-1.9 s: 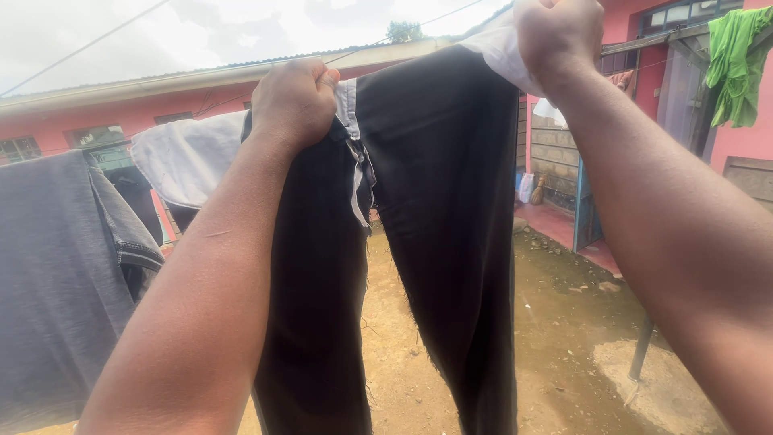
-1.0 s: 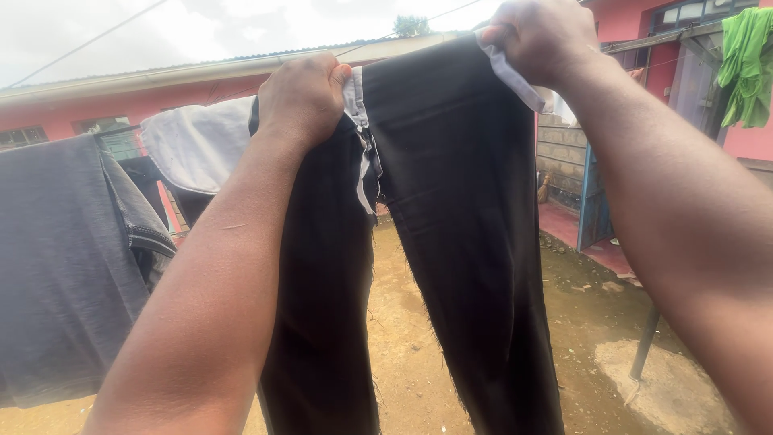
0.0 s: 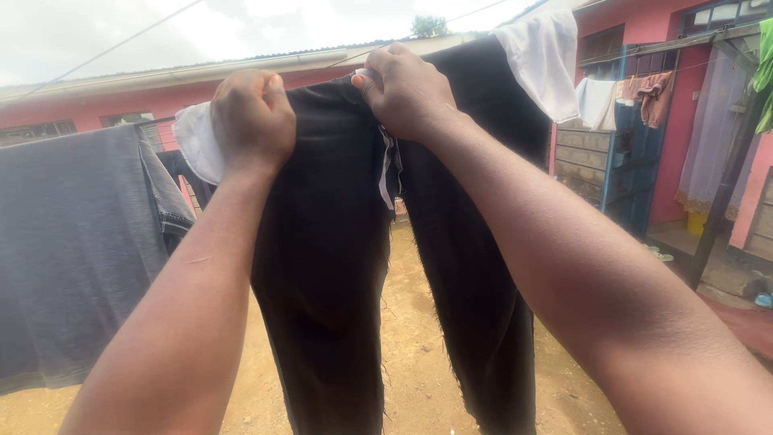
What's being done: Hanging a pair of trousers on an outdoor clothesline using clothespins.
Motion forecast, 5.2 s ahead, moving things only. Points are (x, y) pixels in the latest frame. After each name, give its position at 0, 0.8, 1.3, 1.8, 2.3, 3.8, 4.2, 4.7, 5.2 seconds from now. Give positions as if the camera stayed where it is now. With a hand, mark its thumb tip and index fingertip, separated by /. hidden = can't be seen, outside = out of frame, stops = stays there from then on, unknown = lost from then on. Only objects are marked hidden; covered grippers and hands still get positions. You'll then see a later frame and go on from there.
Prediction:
black trousers with white pockets: (368, 211) (368, 219) (371, 219) (374, 223) (373, 223) (365, 331) (365, 384) (357, 409) (349, 416)
left hand: (274, 75)/(275, 86) (198, 116)/(203, 133) (173, 100)/(210, 126) (209, 113)/(227, 130) (264, 180)/(258, 171) (321, 426)/(324, 407) outside outside outside
right hand: (356, 78)/(372, 79) (353, 92)/(379, 78) (354, 92)/(381, 82) (356, 93)/(384, 84) (359, 88)/(385, 83) (401, 427)/(404, 413) outside outside outside

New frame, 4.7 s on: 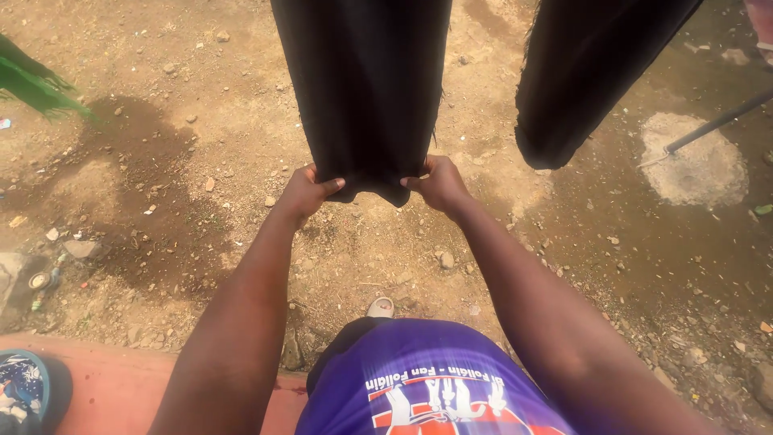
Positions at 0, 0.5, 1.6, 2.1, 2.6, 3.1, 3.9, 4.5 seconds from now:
black trousers with white pockets: (368, 79) (360, 85) (365, 80) (362, 70) (368, 66) (370, 66) outside outside
left hand: (342, 183)/(343, 169) (338, 187)/(338, 179) (322, 182)/(326, 178) (321, 181)/(323, 179) (320, 161)/(323, 154) (324, 158)/(321, 162) (428, 152)/(425, 145) (502, 133)/(488, 119)
right hand: (402, 182)/(403, 174) (390, 196)/(389, 186) (388, 197)/(388, 192) (385, 194)/(387, 189) (384, 178)/(385, 176) (400, 178)/(401, 176) (488, 194)/(490, 192) (560, 160)/(562, 161)

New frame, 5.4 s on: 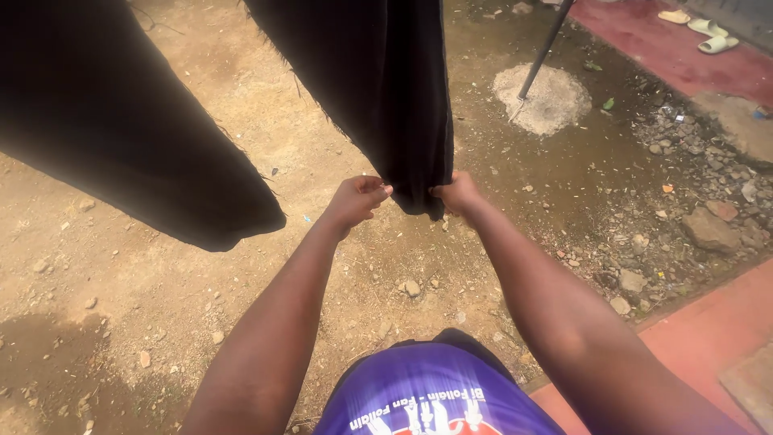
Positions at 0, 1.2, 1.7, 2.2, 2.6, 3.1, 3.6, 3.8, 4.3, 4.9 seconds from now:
black trousers with white pockets: (380, 79) (399, 128) (399, 138) (410, 136) (400, 129) (403, 126) (405, 122) (410, 119) stops
blue clothespin: hidden (496, 214) (491, 231) (487, 232) (485, 239) (500, 244) (496, 239) stops
left hand: (391, 189)/(384, 185) (411, 212)/(411, 210) (436, 224)/(409, 209) (430, 223)/(412, 200) (423, 218)/(410, 205) (415, 225)/(402, 217) (429, 230)/(427, 227) (421, 223)/(421, 226) (415, 205)/(428, 204) (425, 210)/(424, 203)
right hand: (431, 191)/(432, 192) (478, 163)/(464, 207) (455, 212)/(452, 224) (458, 211)/(467, 215) (453, 207)/(462, 212) (466, 224)/(463, 216) (457, 215)/(478, 210) (458, 212)/(469, 211) (467, 206)/(460, 192) (466, 202)/(470, 210)

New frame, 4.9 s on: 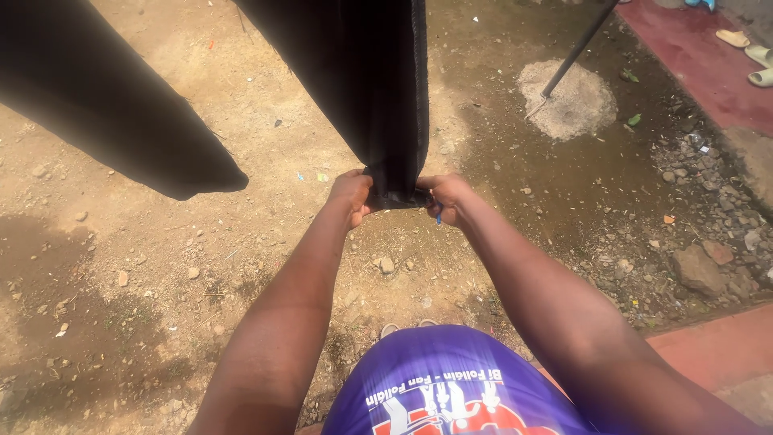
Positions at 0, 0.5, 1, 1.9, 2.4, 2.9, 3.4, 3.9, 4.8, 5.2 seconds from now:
black trousers with white pockets: (365, 79) (353, 79) (349, 81) (348, 81) (351, 75) (342, 80) (346, 82) (343, 82) (336, 80) (333, 82)
blue clothespin: (438, 216) (440, 210) (441, 203) (439, 207) (447, 190) hidden hidden hidden (437, 211) hidden
left hand: (372, 180)/(376, 173) (350, 186)/(347, 186) (363, 181)/(372, 183) (359, 177)/(371, 184) (353, 185)/(346, 165) (362, 195)/(356, 188) (359, 189)/(357, 189) (361, 185)/(335, 181) (382, 173)/(382, 177) (374, 172)/(365, 170)
right hand: (416, 180)/(419, 188) (437, 169)/(433, 167) (427, 159)/(418, 172) (424, 178)/(414, 160) (435, 165)/(426, 152) (420, 173)/(419, 167) (418, 179)/(426, 186) (414, 178)/(416, 181) (406, 170)/(403, 176) (401, 182)/(411, 175)

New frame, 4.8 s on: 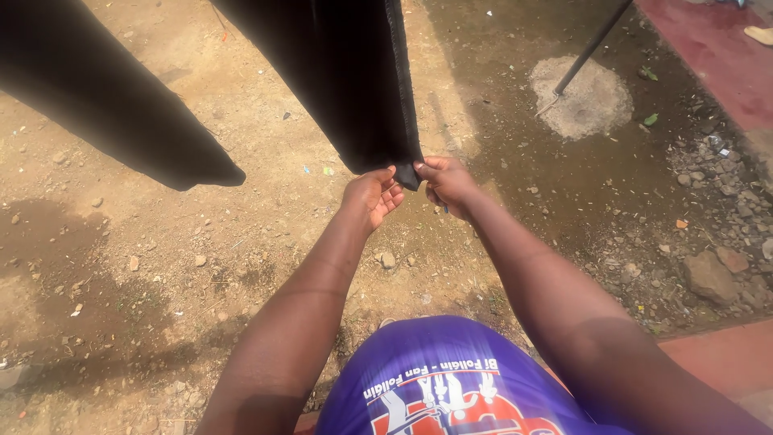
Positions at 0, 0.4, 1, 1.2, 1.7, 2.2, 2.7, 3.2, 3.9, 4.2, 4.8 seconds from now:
left hand: (392, 168)/(391, 172) (383, 167)/(374, 165) (380, 171)/(381, 167) (383, 175)/(383, 167) (385, 170)/(389, 171) (372, 167)/(387, 171) (364, 168)/(373, 169) (375, 173)/(377, 173) (348, 177)/(349, 173) (350, 181)/(350, 175) (359, 186)/(358, 182)
right hand: (416, 166)/(412, 171) (410, 178)/(420, 171) (405, 177)/(409, 174) (403, 179)/(408, 178) (410, 169)/(417, 160) (399, 181)/(410, 186) (403, 179)/(408, 180) (397, 183)/(405, 182) (401, 190)/(409, 191) (410, 184)/(414, 184) (418, 183)/(418, 176)

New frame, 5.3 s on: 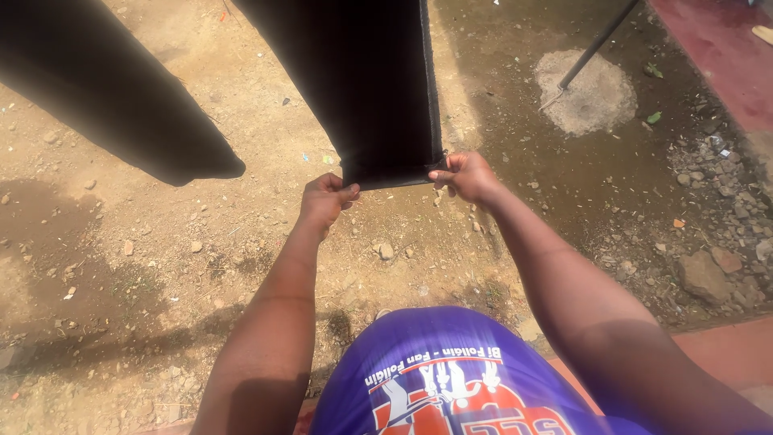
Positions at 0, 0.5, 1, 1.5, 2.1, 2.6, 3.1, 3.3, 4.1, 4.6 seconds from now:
black trousers with white pockets: (362, 73) (364, 77) (366, 72) (369, 73) (364, 77) (376, 73) (371, 71) (371, 70) (373, 61) (375, 61)
left hand: (356, 188)/(350, 188) (364, 191)/(356, 172) (362, 176)/(357, 173) (359, 165)/(355, 163) (355, 170)/(334, 168) (412, 188)/(406, 174) (415, 181)/(416, 176) (412, 180)/(413, 176) (409, 176)/(404, 165) (375, 169)/(373, 163)
right hand: (429, 175)/(437, 181) (428, 176)/(427, 173) (427, 170)/(431, 176) (438, 154)/(441, 157) (425, 179)/(429, 185) (425, 174)/(432, 182) (424, 191)/(425, 182) (424, 189)/(425, 180) (433, 177)/(438, 176) (441, 180)/(449, 179)

